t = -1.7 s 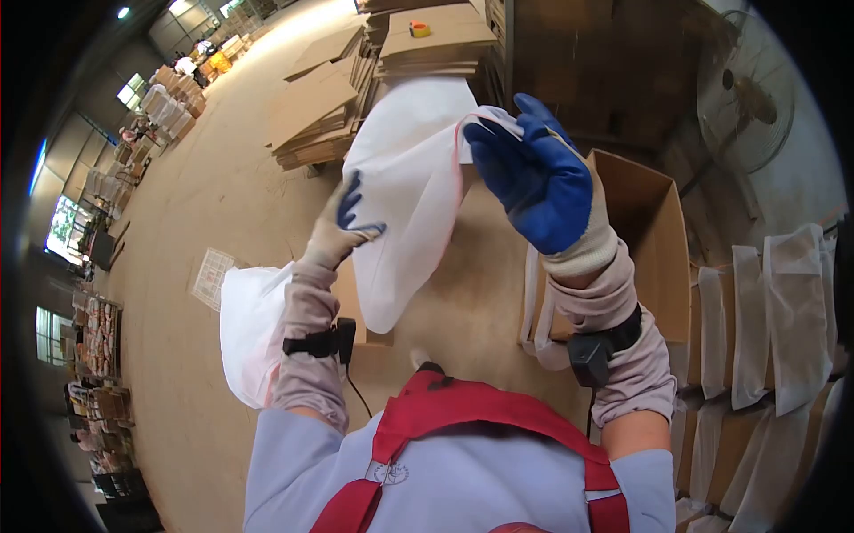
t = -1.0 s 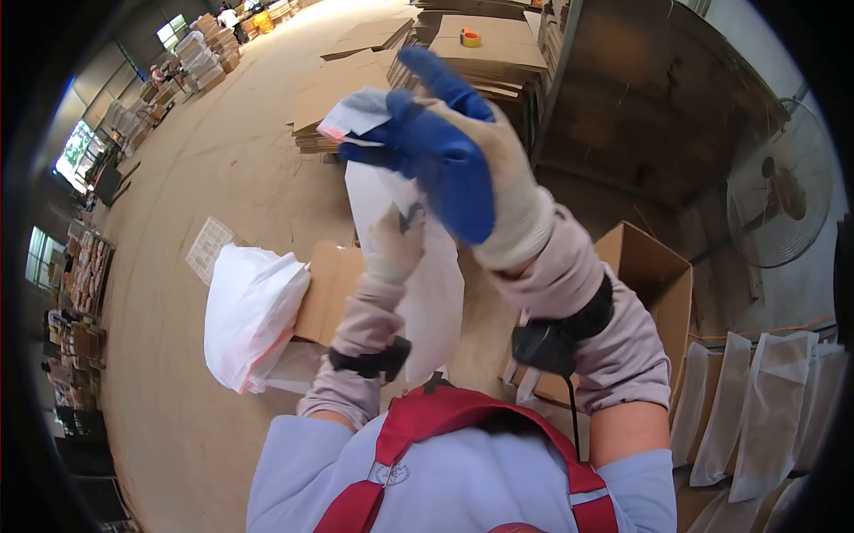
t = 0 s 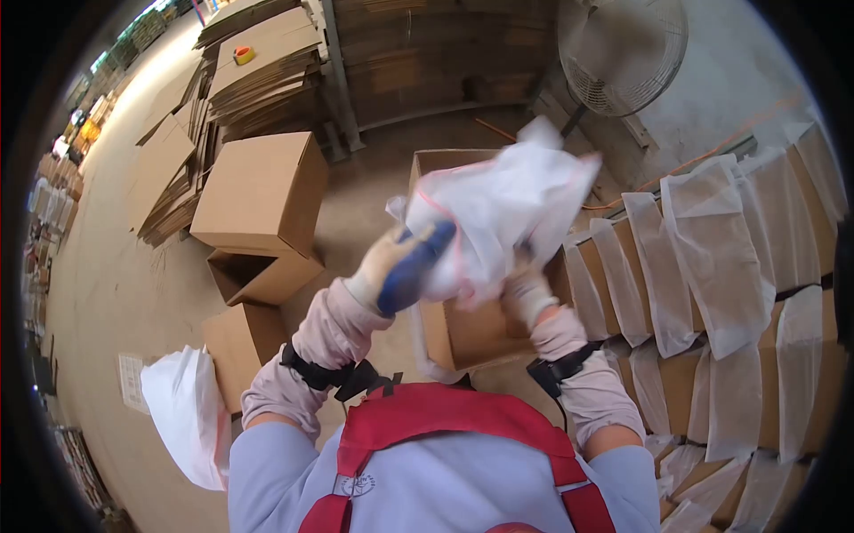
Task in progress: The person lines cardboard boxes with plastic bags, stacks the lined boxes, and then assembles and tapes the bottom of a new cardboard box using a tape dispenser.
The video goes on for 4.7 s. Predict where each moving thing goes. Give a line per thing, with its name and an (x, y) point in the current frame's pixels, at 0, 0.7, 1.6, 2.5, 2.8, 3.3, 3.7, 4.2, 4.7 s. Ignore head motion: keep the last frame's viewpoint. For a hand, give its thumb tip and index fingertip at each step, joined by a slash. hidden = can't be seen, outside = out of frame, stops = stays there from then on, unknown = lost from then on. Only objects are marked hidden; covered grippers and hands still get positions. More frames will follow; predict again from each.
white translucent liner bag with pink seam: (500, 213) (495, 272) (493, 255) (451, 221) (468, 202) (493, 253) (477, 276) (386, 288) (386, 288)
left hand: (434, 227)/(447, 237) (504, 244)/(498, 252) (493, 244)/(492, 234) (369, 216)/(362, 217) (425, 191)/(424, 167) (468, 381)/(492, 358) (431, 402)/(447, 394) (380, 399)/(393, 390) (242, 220)/(216, 233)
right hand: (507, 303)/(504, 274) (559, 240)/(542, 230) (546, 224)/(537, 216) (536, 209)/(523, 219) (578, 252)/(574, 249) (614, 284)/(623, 245) (545, 307)/(538, 289) (556, 381)/(556, 370) (472, 224)/(477, 206)

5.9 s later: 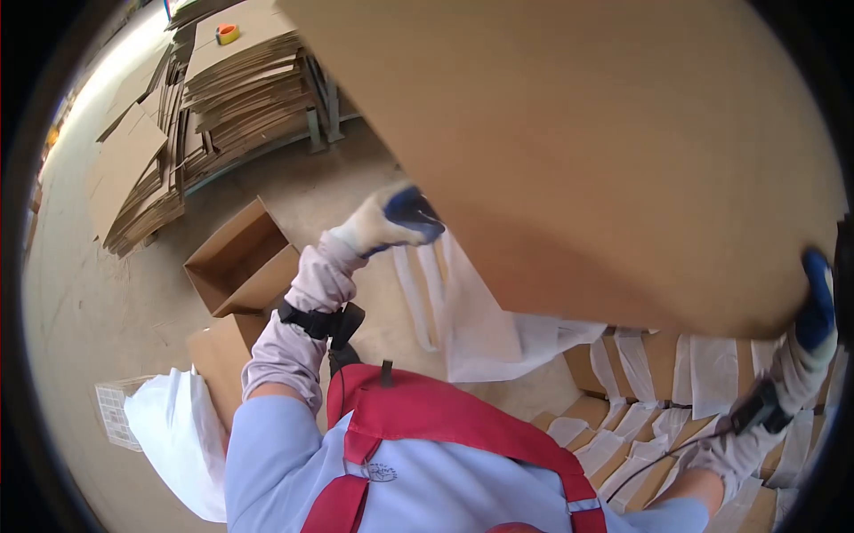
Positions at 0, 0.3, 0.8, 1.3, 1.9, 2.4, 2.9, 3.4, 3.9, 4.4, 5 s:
brown cardboard box: (600, 167) (675, 210) (599, 230) (590, 227) (564, 244) (555, 255) stops
white translucent liner bag with pink seam: hidden hidden hidden hidden hidden hidden (170, 449) (159, 462) (157, 439) (181, 466) (355, 475)
left hand: (422, 240)/(433, 193) (477, 253)/(502, 234) (492, 229)/(473, 233) (601, 69)/(602, 39) (570, 87)/(557, 65) (269, 367)/(251, 356) (197, 461)/(179, 457) (175, 466)/(183, 461) (168, 452)/(155, 446) (223, 456)/(215, 444) outside
right hand: (816, 266)/(813, 237) (815, 321)/(813, 300) (692, 226)/(691, 226) (615, 270)/(623, 229) (682, 298)/(692, 276) (640, 360)/(656, 340) (328, 380)/(332, 370) (191, 421)/(195, 420) (170, 397)/(174, 397) (214, 429)/(192, 408) (464, 414)/(467, 356)

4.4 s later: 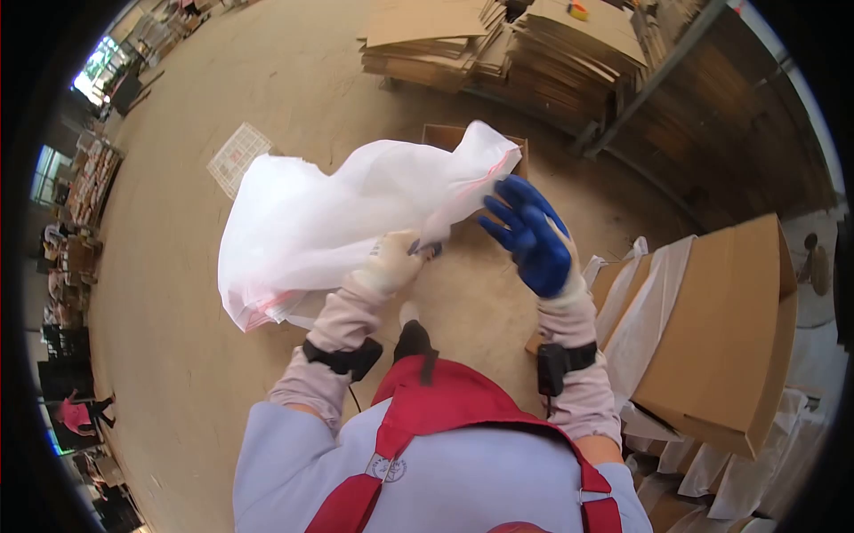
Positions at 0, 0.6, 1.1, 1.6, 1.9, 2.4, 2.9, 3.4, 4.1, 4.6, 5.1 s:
brown cardboard box: (714, 333) (714, 333) (714, 333) (714, 333) (714, 333) (714, 333) (714, 333) (714, 333) (706, 323) (713, 345) (691, 342)
white translucent liner bag with pink seam: (380, 207) (742, 320) (810, 376) (793, 397) (805, 354) (730, 281) (792, 343) hidden (719, 326) (724, 348) (701, 340)
left hand: (425, 247)/(427, 233) (778, 254)/(788, 237) unknown
right hand: (543, 213)/(519, 184) (719, 350)/(747, 314) (738, 420)/(749, 392) (818, 385)/(813, 369) (814, 381)/(817, 368) (768, 306)/(770, 302) (758, 387)/(759, 369) unknown

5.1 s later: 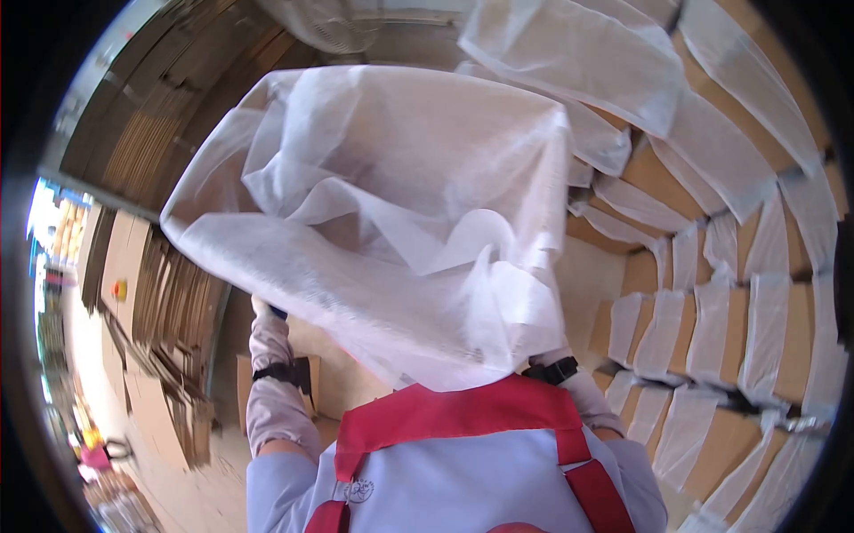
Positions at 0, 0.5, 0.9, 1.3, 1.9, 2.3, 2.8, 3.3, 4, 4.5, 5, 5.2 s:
white translucent liner bag with pink seam: hidden (417, 322) hidden hidden hidden (495, 358) (660, 292) hidden hidden hidden hidden hidden
brown cardboard box: hidden (409, 336) hidden hidden hidden hidden (662, 297) hidden hidden hidden hidden hidden
brown cardboard box: (387, 227) (399, 211) (360, 243) (363, 268) (408, 283) (571, 214) (731, 223) (708, 254) hidden hidden hidden hidden
white translucent liner bag with pink seam: (380, 220) (357, 233) (335, 254) (344, 272) (409, 285) (583, 209) (738, 214) (714, 250) hidden hidden hidden hidden
brown cardboard box: (270, 397) (270, 397) (270, 397) (270, 397) (270, 397) (270, 397) (270, 397) (270, 397) (270, 397) (265, 394) (285, 373) (283, 370)
brown cardboard box: (354, 466) (354, 466) (354, 466) (354, 466) (354, 466) (354, 466) (354, 466) (354, 466) (354, 466) (354, 466) (300, 483) (298, 482)
stack of nested lined cardboard boxes: hidden (381, 360) hidden hidden hidden hidden hidden (595, 326) hidden hidden hidden hidden
left hand: (251, 270)/(266, 261) (289, 274)/(292, 266) (263, 335)/(274, 324) (272, 372)/(278, 362) (271, 346)/(278, 338) (398, 278)/(404, 270) (621, 234)/(623, 226) (454, 360)/(447, 350) (341, 480)/(346, 477) (350, 498)/(351, 505) (325, 490)/(318, 500) (322, 489)/(319, 499)

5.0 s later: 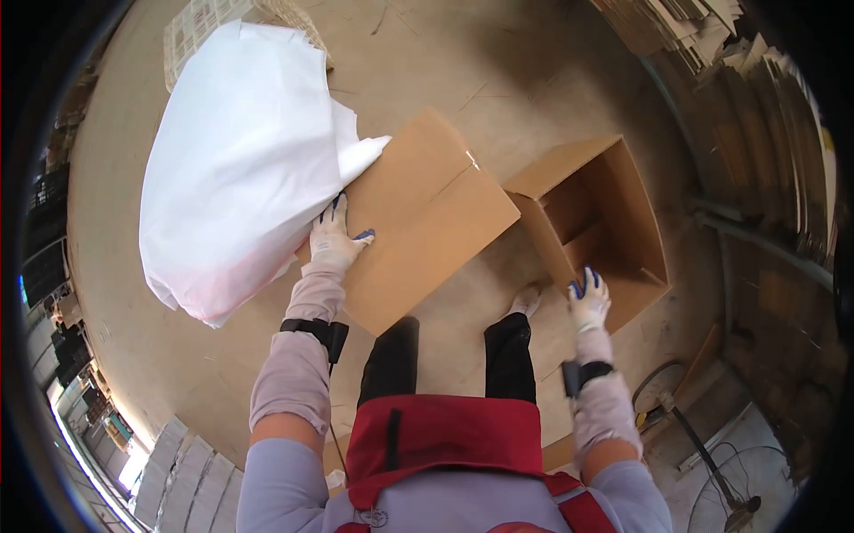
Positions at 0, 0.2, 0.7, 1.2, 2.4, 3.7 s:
brown cardboard box: (414, 220) (419, 225) (481, 284) (455, 291) (674, 296) (669, 298)
white translucent liner bag with pink seam: hidden hidden hidden hidden (123, 349) (119, 181)
left hand: (367, 231)/(342, 193) (374, 236)/(342, 198) (381, 260)/(350, 230) (433, 360)/(416, 345) (675, 504)/(703, 465) (204, 247)/(198, 200)
right hand: (570, 289)/(588, 267) (492, 291)/(494, 282) (566, 321)/(550, 320) (520, 344)/(536, 328) (721, 396)/(737, 373) (257, 178)/(283, 176)

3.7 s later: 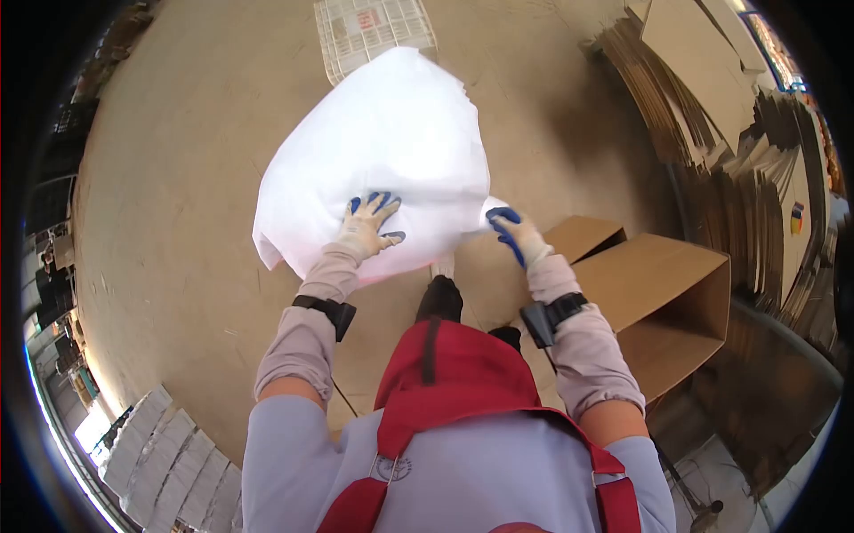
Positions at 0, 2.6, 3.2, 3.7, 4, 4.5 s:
brown cardboard box: (654, 309) (654, 309) (654, 309) (641, 299) (632, 299) (632, 299)
white translucent liner bag with pink seam: (380, 167) (726, 348) (663, 299) (729, 326) (726, 343) (692, 368)
left hand: (397, 239)/(396, 201) (715, 314)/(711, 313) (699, 212)/(690, 201) (662, 320)/(664, 290) (683, 354)/(713, 354) (624, 370)/(635, 373)
right hand: (490, 217)/(491, 217) (700, 391)/(704, 380) (677, 339)/(673, 342) (688, 377)/(705, 358) (673, 385)/(676, 375) (608, 432)/(610, 424)

